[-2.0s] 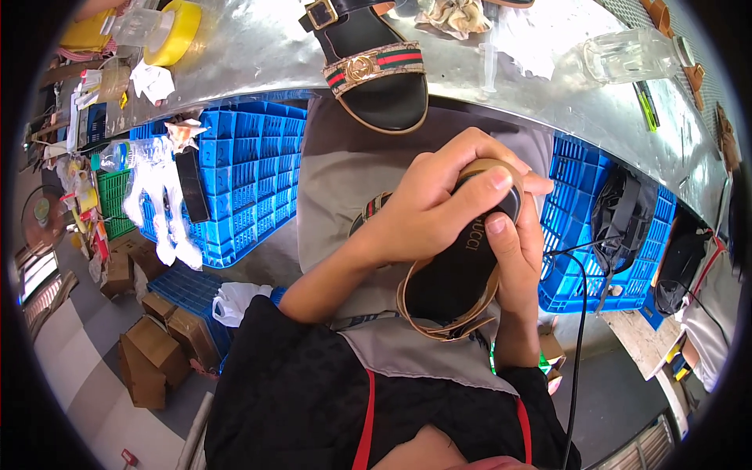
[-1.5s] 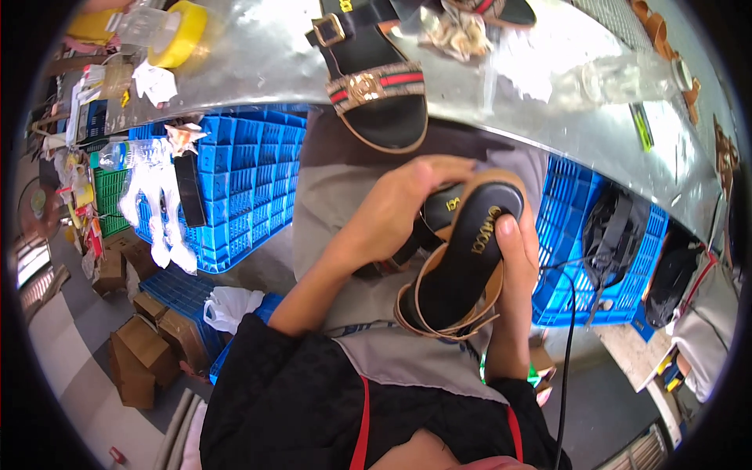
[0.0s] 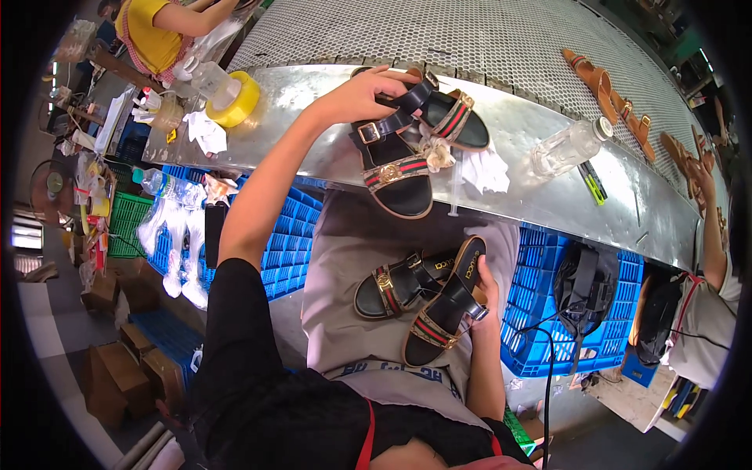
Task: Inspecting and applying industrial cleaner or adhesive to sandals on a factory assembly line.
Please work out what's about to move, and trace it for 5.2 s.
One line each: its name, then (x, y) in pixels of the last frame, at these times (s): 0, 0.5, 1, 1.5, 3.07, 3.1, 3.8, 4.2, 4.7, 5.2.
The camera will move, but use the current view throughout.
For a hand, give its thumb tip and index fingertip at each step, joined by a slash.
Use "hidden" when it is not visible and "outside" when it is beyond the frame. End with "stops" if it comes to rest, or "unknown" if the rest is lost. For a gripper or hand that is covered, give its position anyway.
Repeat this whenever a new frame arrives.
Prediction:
black sandal with striped strap: (447, 303) (448, 304) (454, 306) (463, 304) (460, 320) (463, 320) (473, 320) (472, 292) (440, 324) (440, 324)
black sandal with striped strap: (402, 286) (402, 286) (402, 286) (402, 286) (411, 303) (414, 301) (396, 255) (407, 272) (414, 272) (420, 268)
black sandal with striped strap: (391, 159) (387, 116) (339, 121) (339, 125) (317, 152) stops
black sandal with striped strap: (437, 110) (404, 48) (286, 120) (278, 131) (278, 139) stops
left hand: (394, 115)/(410, 106) (358, 71)/(360, 59) (283, 126)/(281, 121) (299, 187)/(265, 158) (456, 280)/(454, 272) (453, 277)/(452, 271) (390, 223)/(397, 212) (404, 243)/(407, 231) (410, 237)/(412, 231) (415, 215)/(427, 213)
right hand: (482, 258)/(463, 258) (482, 259)/(464, 259) (489, 256)/(466, 257) (495, 256)/(474, 256) (504, 279)/(490, 261) (505, 281)/(492, 261) (519, 280)/(512, 255) (497, 255)/(497, 245) (428, 251)/(424, 251) (428, 225)/(411, 229)

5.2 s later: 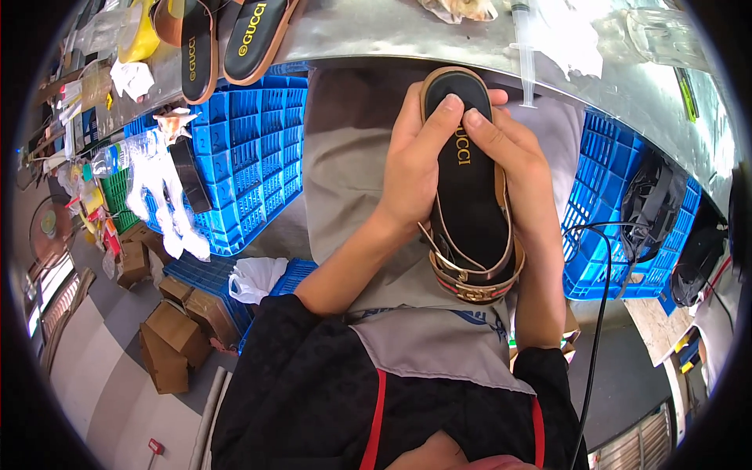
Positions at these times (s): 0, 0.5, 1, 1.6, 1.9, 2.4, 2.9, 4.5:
black sandal with striped strap: (495, 265) (495, 265) (495, 265) (495, 265) (495, 265) (451, 225) hidden hidden
black sandal with striped strap: (468, 188) (488, 194) (423, 187) (406, 266) (401, 268) (370, 334) hidden hidden
left hand: (454, 95)/(472, 88) (456, 90)/(470, 93) (433, 88)/(453, 91) (419, 226)/(430, 171) (414, 236)/(431, 175) (366, 281)/(400, 230) unknown
right hand: (476, 111)/(446, 113) (478, 111)/(460, 128) (444, 114)/(420, 115) (419, 239)/(413, 198) (421, 237)/(416, 195) (476, 242)/(490, 261) unknown

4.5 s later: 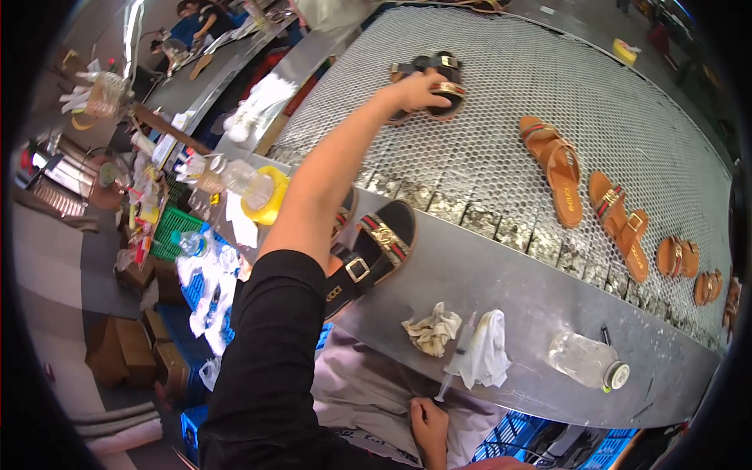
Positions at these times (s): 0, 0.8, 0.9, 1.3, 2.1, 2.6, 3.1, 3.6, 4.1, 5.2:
black sandal with striped strap: (367, 256) (367, 256) (367, 256) (367, 256) (367, 256) (387, 252) (371, 273) stops
plastic syringe: (457, 358) (457, 358) (457, 358) (457, 358) (457, 358) (457, 358) (472, 373) (498, 355) (463, 363) (456, 399)
crumpled stained rag: (432, 329) (432, 329) (432, 329) (432, 329) (432, 329) (432, 329) (432, 329) (455, 338) (455, 324) (456, 280)
left hand: (439, 105)/(438, 78) (286, 50)/(300, 45) (213, 27)/(211, 23) (360, 331)/(363, 313) (363, 415)/(368, 408) (376, 295)/(356, 242) (333, 331)/(325, 311) (445, 351)/(451, 333) (443, 325)/(456, 295) (456, 269)/(460, 256)
right hand: (414, 403)/(415, 402) (424, 392)/(422, 395) (423, 390)/(421, 393) (430, 392)/(426, 395) (438, 405)/(434, 407) (436, 405)/(431, 408) (453, 409)/(465, 402) (482, 383)/(501, 367) (459, 400)/(468, 382) (454, 422)/(466, 413)

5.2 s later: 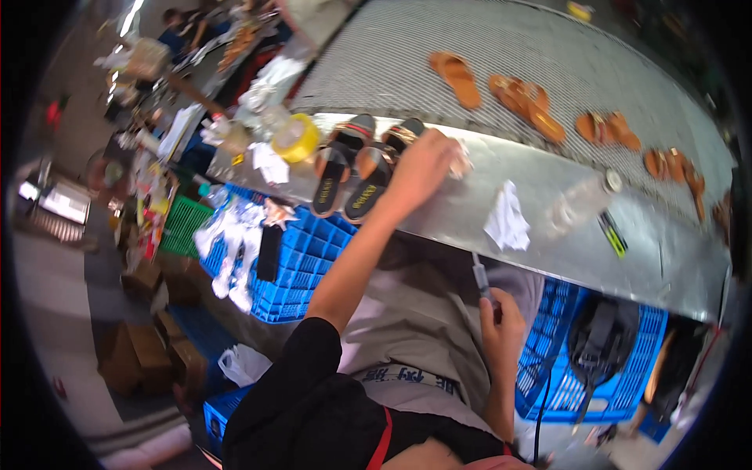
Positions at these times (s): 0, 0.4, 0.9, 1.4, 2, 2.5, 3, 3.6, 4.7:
black sandal with striped strap: (378, 170) (378, 170) (378, 170) (378, 170) (395, 177) (400, 197) (399, 197) (394, 197) (408, 205)
plastic syringe: (481, 280) (468, 290) (468, 287) (484, 301) (446, 275) (436, 276) (455, 271) (506, 265) (429, 259)
crumpled stained rag: (457, 160) (497, 164) (502, 159) (538, 167) stops
left hand: (456, 153)/(457, 146) (498, 170)/(498, 157) (507, 160)/(504, 150) (513, 161)/(518, 147) (384, 228)/(363, 197) (378, 250)/(350, 214) (364, 251)/(339, 213) (355, 260)/(334, 220) (386, 254)/(356, 217)
right hand: (485, 301)/(493, 291) (467, 313)/(471, 305) (467, 309)/(469, 303) (481, 323)/(477, 316) (454, 302)/(461, 276) (443, 303)/(449, 280) (454, 301)/(461, 278) (495, 299)/(513, 278) (449, 294)/(451, 262)

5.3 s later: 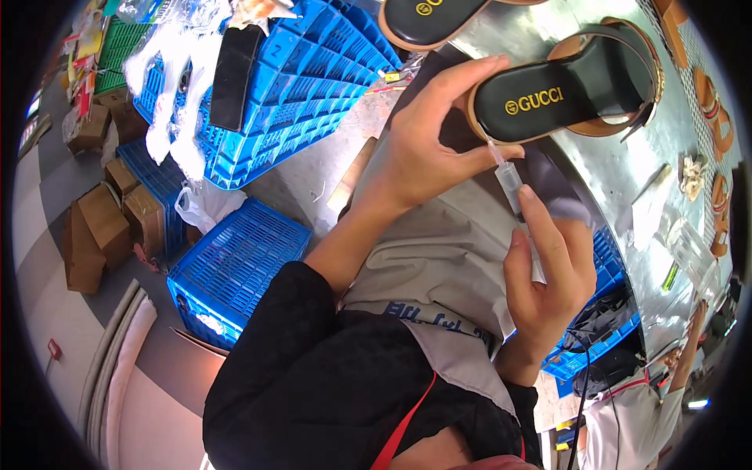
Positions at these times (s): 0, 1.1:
black sandal with striped strap: (564, 92) (559, 77)
plastic syringe: (510, 184) (502, 168)
right hand: (519, 242)/(525, 192) (519, 238)/(511, 182)

